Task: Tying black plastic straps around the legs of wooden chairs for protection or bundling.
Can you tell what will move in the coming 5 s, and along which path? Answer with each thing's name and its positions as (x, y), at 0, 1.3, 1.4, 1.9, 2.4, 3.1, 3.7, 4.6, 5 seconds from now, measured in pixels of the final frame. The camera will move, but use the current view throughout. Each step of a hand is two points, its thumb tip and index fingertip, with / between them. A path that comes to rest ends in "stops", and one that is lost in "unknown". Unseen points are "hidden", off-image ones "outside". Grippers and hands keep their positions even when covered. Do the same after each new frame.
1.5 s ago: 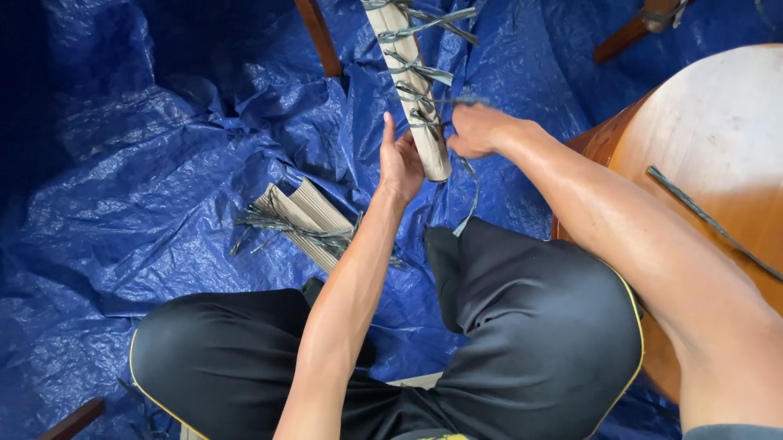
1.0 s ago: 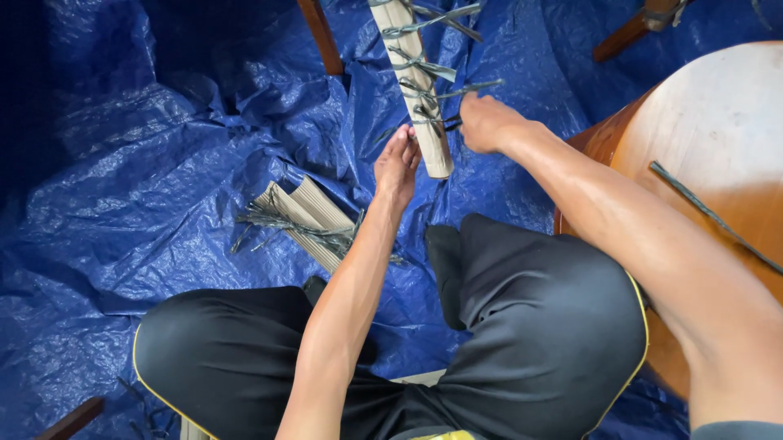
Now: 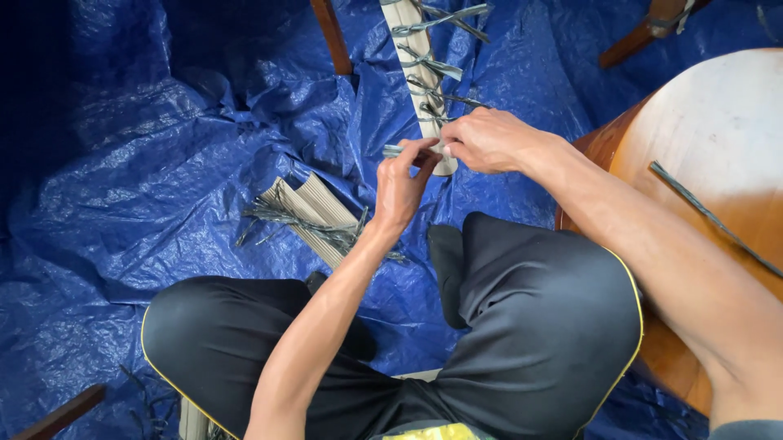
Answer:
black plastic strap: (431, 147) (427, 138) (426, 136) (429, 141) (429, 142) (441, 142) (437, 138) (439, 131) (433, 135)
left hand: (437, 157)/(434, 140) (426, 146)/(411, 136) (431, 153)/(415, 139) (457, 156)/(448, 139) (419, 119)/(413, 112) (437, 133)/(450, 151) (417, 140)/(424, 139) (439, 141)/(435, 123) (434, 135)/(429, 137)
right hand: (449, 149)/(451, 150) (446, 141)/(446, 137) (449, 140)/(448, 136) (443, 144)/(437, 138) (439, 139)/(429, 137) (447, 136)/(451, 127) (469, 129)/(473, 126) (445, 128)/(451, 128) (449, 136)/(445, 131)

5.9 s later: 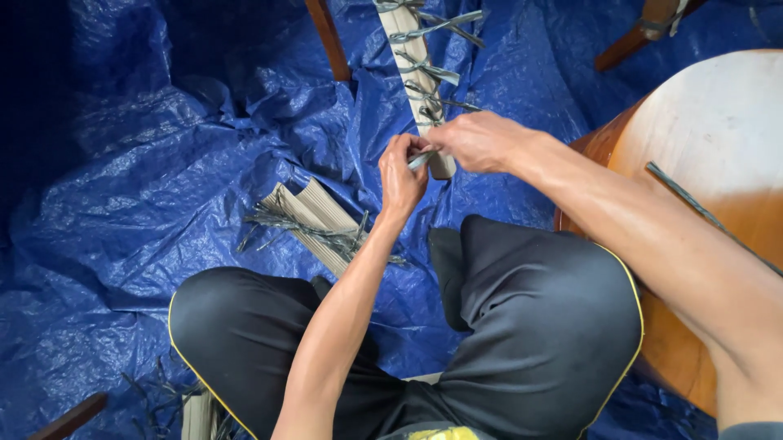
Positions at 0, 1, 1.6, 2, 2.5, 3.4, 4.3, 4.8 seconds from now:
black plastic strap: (428, 153) (431, 144) (431, 141) (433, 141) (440, 151) (437, 142) (445, 139) (445, 139)
left hand: (424, 153)/(423, 145) (425, 137)/(419, 143) (431, 152)/(429, 144) (442, 149)/(434, 138) (437, 148)/(430, 146) (426, 148)/(423, 143) (356, 181)/(352, 173) (316, 245)/(311, 244)
right hand: (445, 148)/(436, 144) (440, 143)/(433, 143) (439, 145)/(446, 145) (442, 147)/(443, 141) (448, 140)/(442, 131) (449, 143)/(453, 137) (489, 110)/(486, 99) (475, 74)/(487, 74)

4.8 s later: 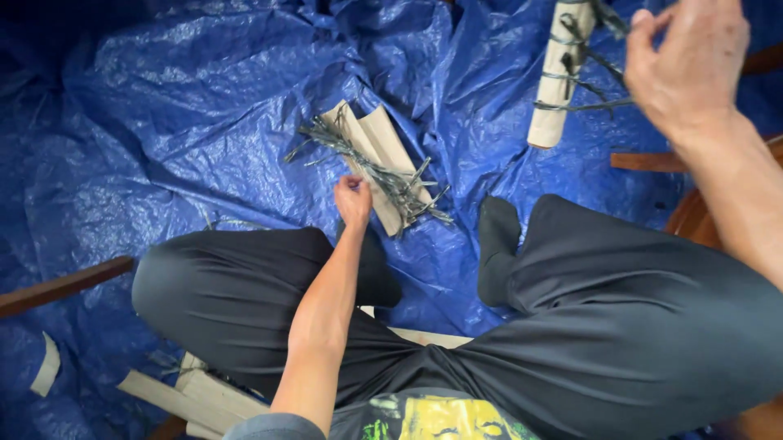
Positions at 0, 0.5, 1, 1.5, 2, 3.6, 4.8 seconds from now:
bundle of black plastic straps: (371, 169) (369, 168) (360, 74) (390, 18) outside outside outside
round wooden table: (728, 220) (728, 220) (728, 220) (728, 220) (728, 220) hidden outside
left hand: (364, 180)/(358, 179) (387, 168)/(376, 161) (370, 70)/(360, 90) outside outside/(577, 6) outside/(741, 204) (734, 92)/(692, 99)
right hand: (644, 29)/(663, 32) (626, 31)/(636, 12) (609, 21)/(610, 9) (508, 89)/(509, 77) (764, 96)/(769, 85) unknown

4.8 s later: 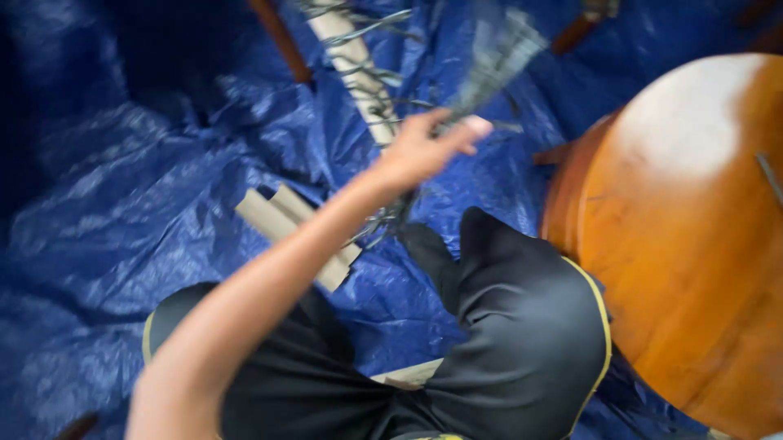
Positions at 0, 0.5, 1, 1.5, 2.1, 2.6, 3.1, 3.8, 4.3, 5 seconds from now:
bundle of black plastic straps: (447, 128) (269, 117) (219, 93) (213, 106) (208, 145) (206, 143) (201, 138) (177, 131) (152, 149) (243, 201)
black plastic strap: hidden hidden hidden hidden hidden hidden (298, 140) (308, 127) (383, 86) (362, 110)
left hand: (480, 127)/(474, 131) (234, 73)/(276, 87) (169, 66)/(196, 71) (116, 67)/(147, 70) (57, 57)/(104, 96) (48, 59)/(96, 99) (35, 65)/(87, 97) (25, 67)/(78, 92) (71, 106)/(114, 115) (351, 119)/(337, 80)
right hand: (743, 16)/(737, 17) (358, 152)/(367, 152) (341, 128)/(347, 119) (340, 121)/(350, 116) (342, 126)/(335, 118) (357, 180)/(345, 170) (351, 152)/(349, 150) (379, 127)/(389, 131) (431, 70)/(437, 75) (373, 109)/(376, 108)

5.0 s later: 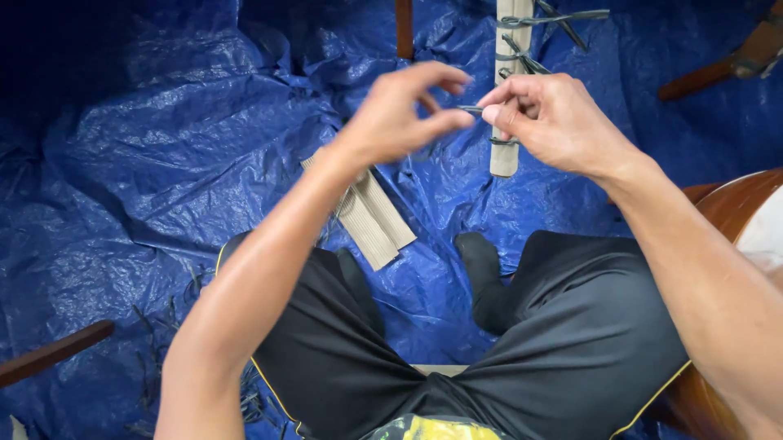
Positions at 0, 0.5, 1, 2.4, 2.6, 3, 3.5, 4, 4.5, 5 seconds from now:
black plastic strap: (475, 111) (460, 76) (480, 92) (480, 77) (482, 83) (468, 101) (463, 92) (469, 104) (475, 105) (478, 108)
left hand: (463, 117)/(458, 76) (460, 84)/(471, 94) (492, 114)/(476, 91) (470, 82)/(467, 64) (476, 84)/(469, 73) (465, 68)/(460, 70) (464, 64)/(449, 68) (454, 60)/(454, 63) (475, 86)/(463, 84) (480, 84)/(475, 64)
right hand: (489, 113)/(487, 113) (501, 79)/(494, 59) (493, 83)/(503, 87) (469, 106)/(483, 105) (468, 102)/(490, 105) (463, 104)/(473, 100) (462, 116)/(471, 101) (472, 101)/(472, 101) (482, 89)/(490, 70) (490, 80)/(498, 78)

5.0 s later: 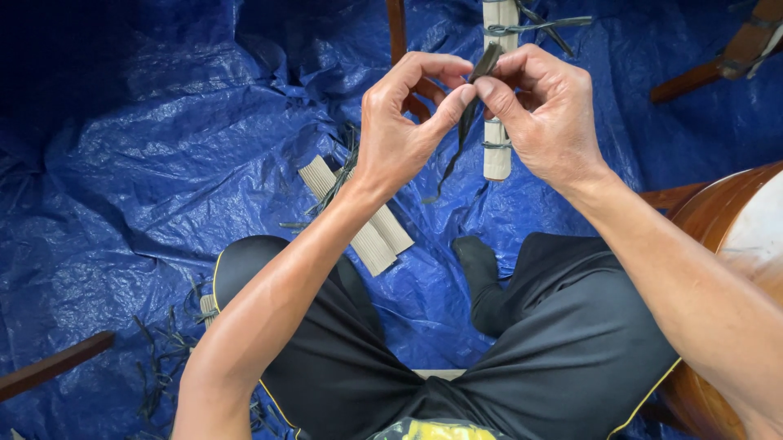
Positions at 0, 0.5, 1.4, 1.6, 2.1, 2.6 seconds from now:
left hand: (469, 90)/(464, 70) (463, 86)/(459, 82) (461, 88)/(453, 85) stops

